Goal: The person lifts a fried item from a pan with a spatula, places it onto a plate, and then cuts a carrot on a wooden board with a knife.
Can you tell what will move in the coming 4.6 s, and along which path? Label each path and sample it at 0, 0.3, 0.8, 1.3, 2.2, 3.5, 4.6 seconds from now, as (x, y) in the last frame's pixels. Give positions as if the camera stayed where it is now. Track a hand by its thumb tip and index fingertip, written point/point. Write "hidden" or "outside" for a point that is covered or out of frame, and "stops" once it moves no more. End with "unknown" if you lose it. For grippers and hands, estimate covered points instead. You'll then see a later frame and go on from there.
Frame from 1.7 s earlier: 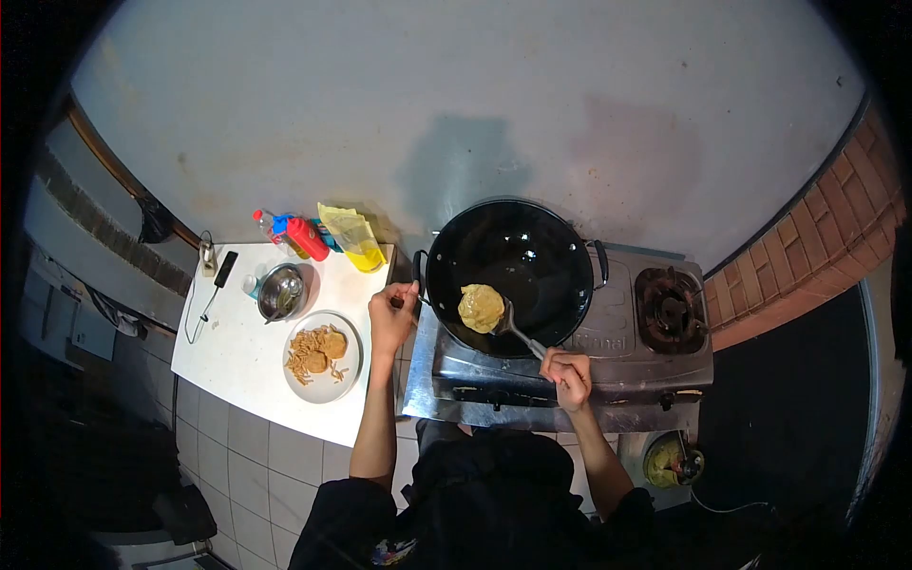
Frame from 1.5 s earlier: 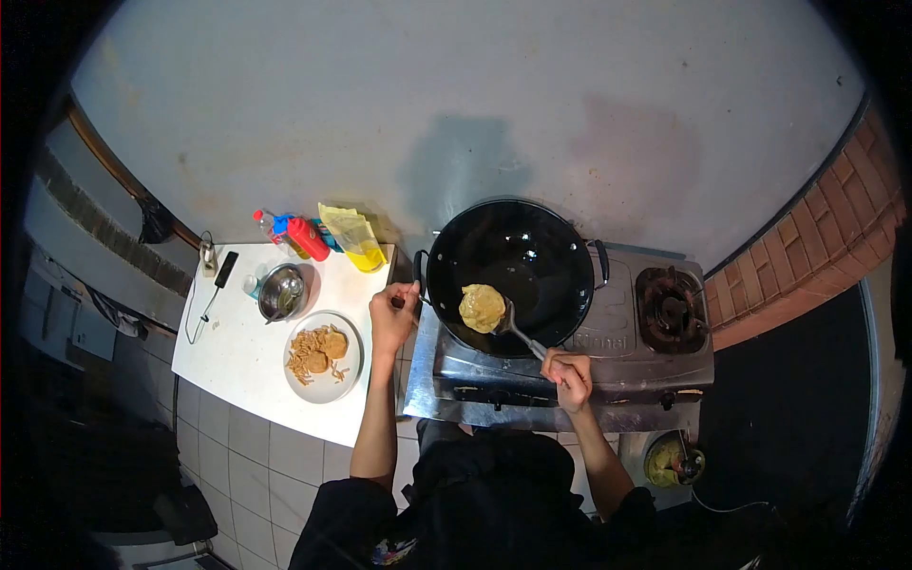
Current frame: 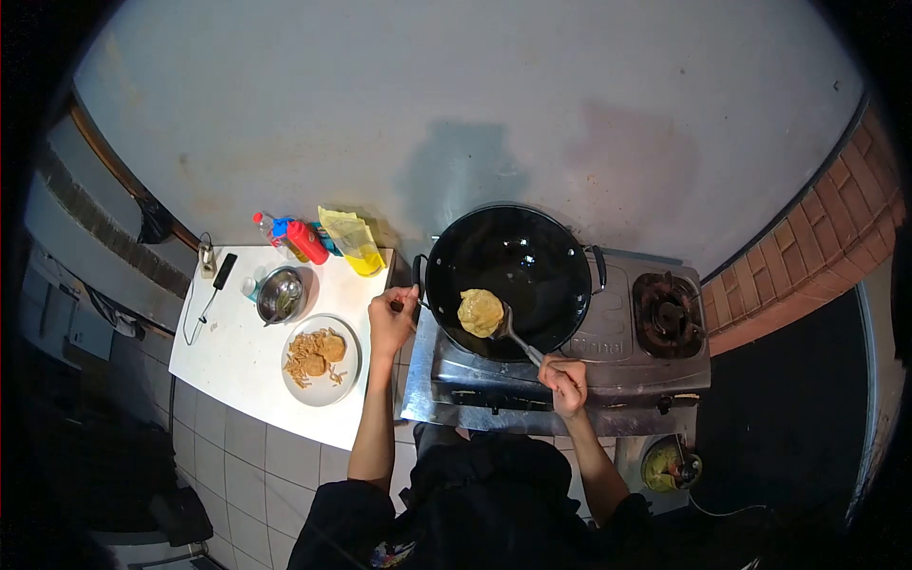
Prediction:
round golden fritter: (480, 312) (481, 313) (481, 313) (479, 311) (466, 294) (467, 297) (485, 283)
slotted metal spatula: (526, 348) (526, 348) (525, 349) (526, 339) (492, 270) (496, 271) (526, 278)
left hand: (416, 289)/(414, 295) (415, 288)/(413, 293) (414, 288)/(413, 295) (415, 289)/(411, 294) (416, 291)/(411, 295) (415, 291)/(412, 294) (394, 301)/(393, 302)
right hand: (553, 373)/(559, 387) (552, 379)/(560, 388) (546, 382)/(554, 386) (543, 361)/(554, 371) (492, 252)/(514, 264) (503, 234)/(523, 256) (585, 233)/(591, 263)

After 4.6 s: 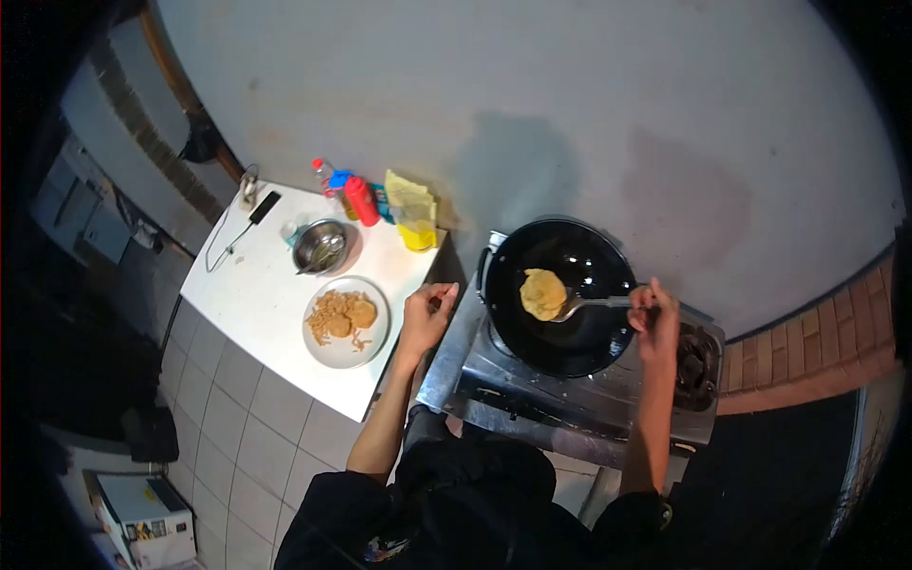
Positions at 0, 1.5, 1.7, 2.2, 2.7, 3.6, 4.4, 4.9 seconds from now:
round golden fritter: (543, 294) (353, 316) stops
slotted metal spatula: (591, 302) (354, 304) (352, 300) (359, 286) (484, 271) (621, 371) (605, 340) (605, 339)
left hand: (454, 289)/(450, 288) (303, 378)/(304, 374) (302, 376)/(303, 372) (303, 368)/(306, 365) (362, 320)/(369, 315) (480, 271)/(473, 269) (480, 277)/(473, 273) (482, 274)/(477, 275)
right hand: (657, 276)/(653, 304) (360, 274)/(362, 293) (349, 276)/(354, 295) (360, 265)/(367, 284) (542, 302)/(527, 303) (639, 404)/(645, 390) (625, 372)/(641, 364) (635, 375)/(646, 368)

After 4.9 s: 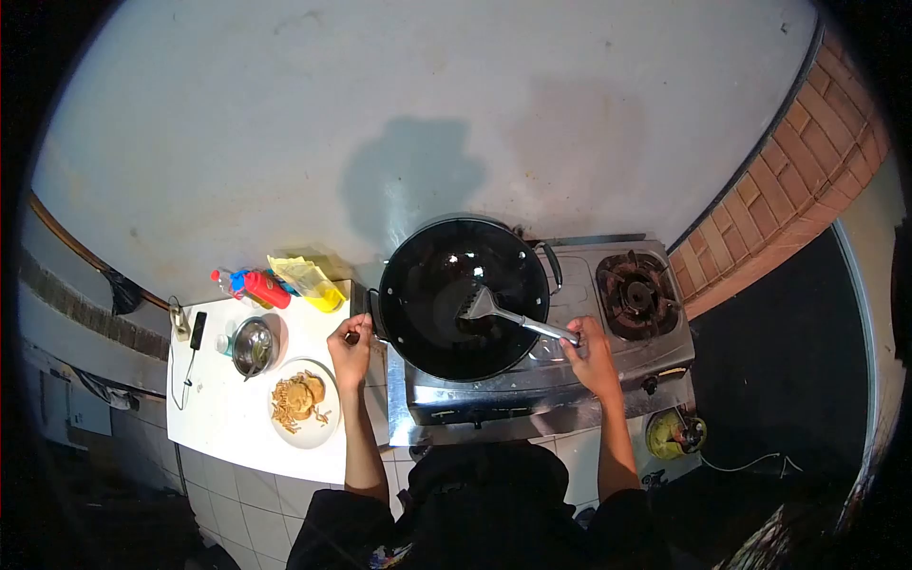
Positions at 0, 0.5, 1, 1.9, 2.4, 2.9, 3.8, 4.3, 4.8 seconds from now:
slotted metal spatula: (519, 319) (515, 316) (497, 318) hidden hidden hidden hidden hidden hidden
left hand: (370, 317)/(369, 319) (367, 317)/(368, 318) (351, 367)/(356, 363) outside outside outside unknown
right hand: (566, 340)/(575, 327) (561, 336)/(569, 324) (494, 336)/(496, 338) outside outside outside unknown

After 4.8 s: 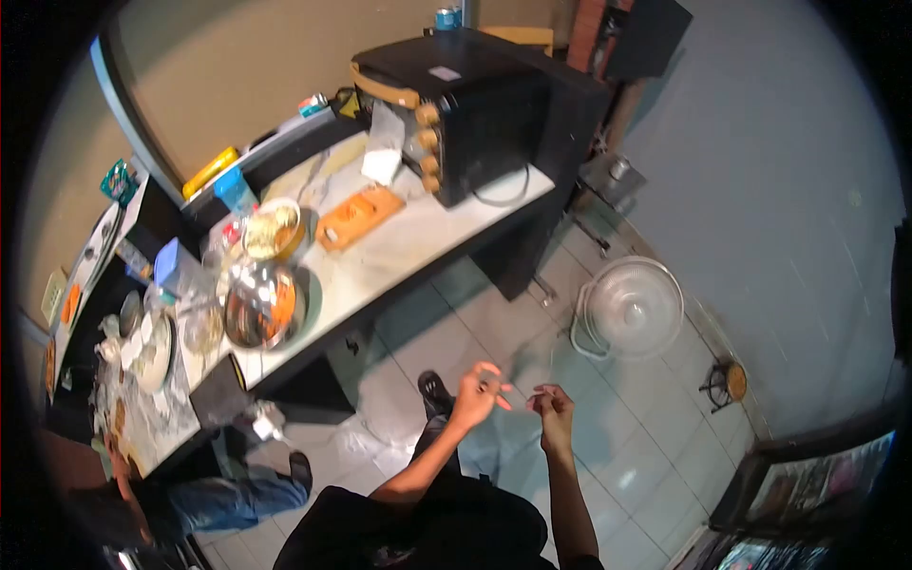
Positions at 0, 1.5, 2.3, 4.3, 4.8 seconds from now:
long kitchen knife: hidden (212, 260) (212, 260) (207, 303) (208, 301)
left hand: (495, 385)/(497, 372) (380, 216)/(384, 217) (382, 224)/(385, 225) unknown
right hand: (542, 393)/(536, 388) (404, 217)/(398, 217) (401, 215)/(396, 213) (213, 308)/(236, 313) (219, 309)/(234, 312)

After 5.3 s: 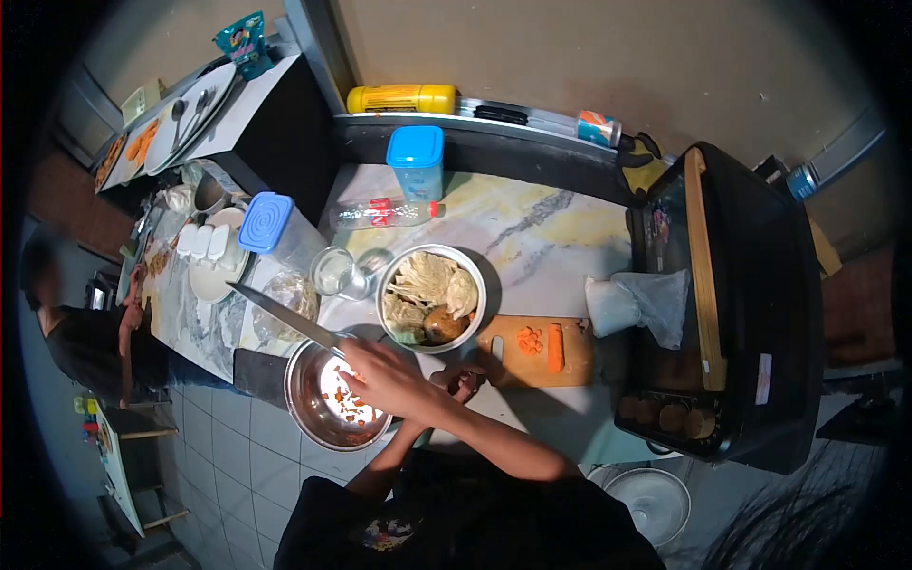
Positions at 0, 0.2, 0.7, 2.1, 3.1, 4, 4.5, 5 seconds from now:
long kitchen knife: (296, 322) (502, 358) (586, 368) (562, 347) (560, 351) stops
peeled carrot: (556, 348) (556, 348) (556, 345) (542, 368) stops
left hand: (478, 385)/(483, 376) (494, 382)/(500, 369) (569, 377)/(571, 354) (539, 384)/(556, 363) stops
right hand: (346, 370)/(357, 358) (477, 396)/(491, 383) (595, 399)/(572, 421) (565, 388)/(557, 411) (560, 388)/(549, 407) (557, 385)/(548, 403) (559, 385)/(548, 406) (554, 387)/(549, 396)

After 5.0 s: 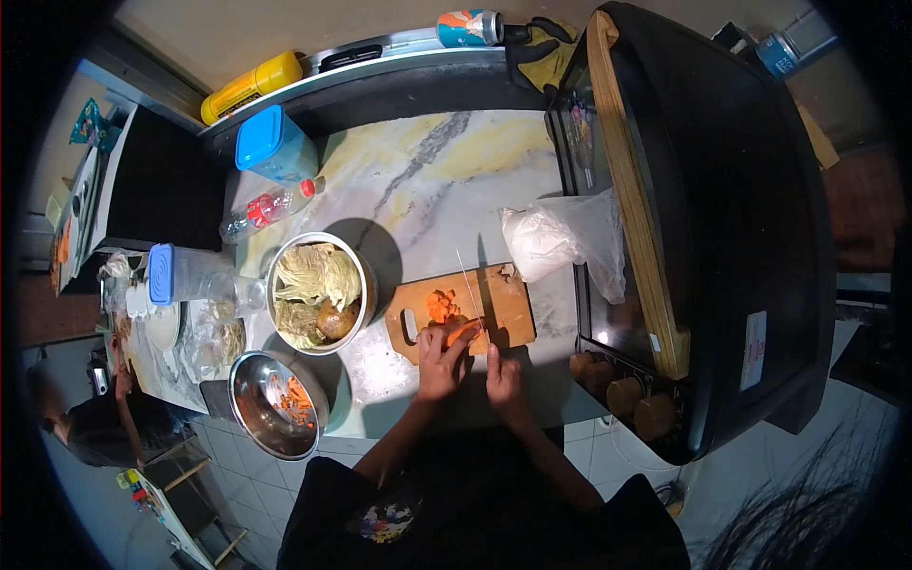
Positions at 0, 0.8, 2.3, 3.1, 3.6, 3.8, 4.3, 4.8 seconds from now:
right hand: (485, 354)/(487, 361) (493, 342)/(492, 370) (492, 348)/(494, 362) (503, 342)/(499, 380) (495, 356)/(488, 375) (493, 359)/(490, 379) (491, 353)/(489, 374) (485, 359)/(487, 361)

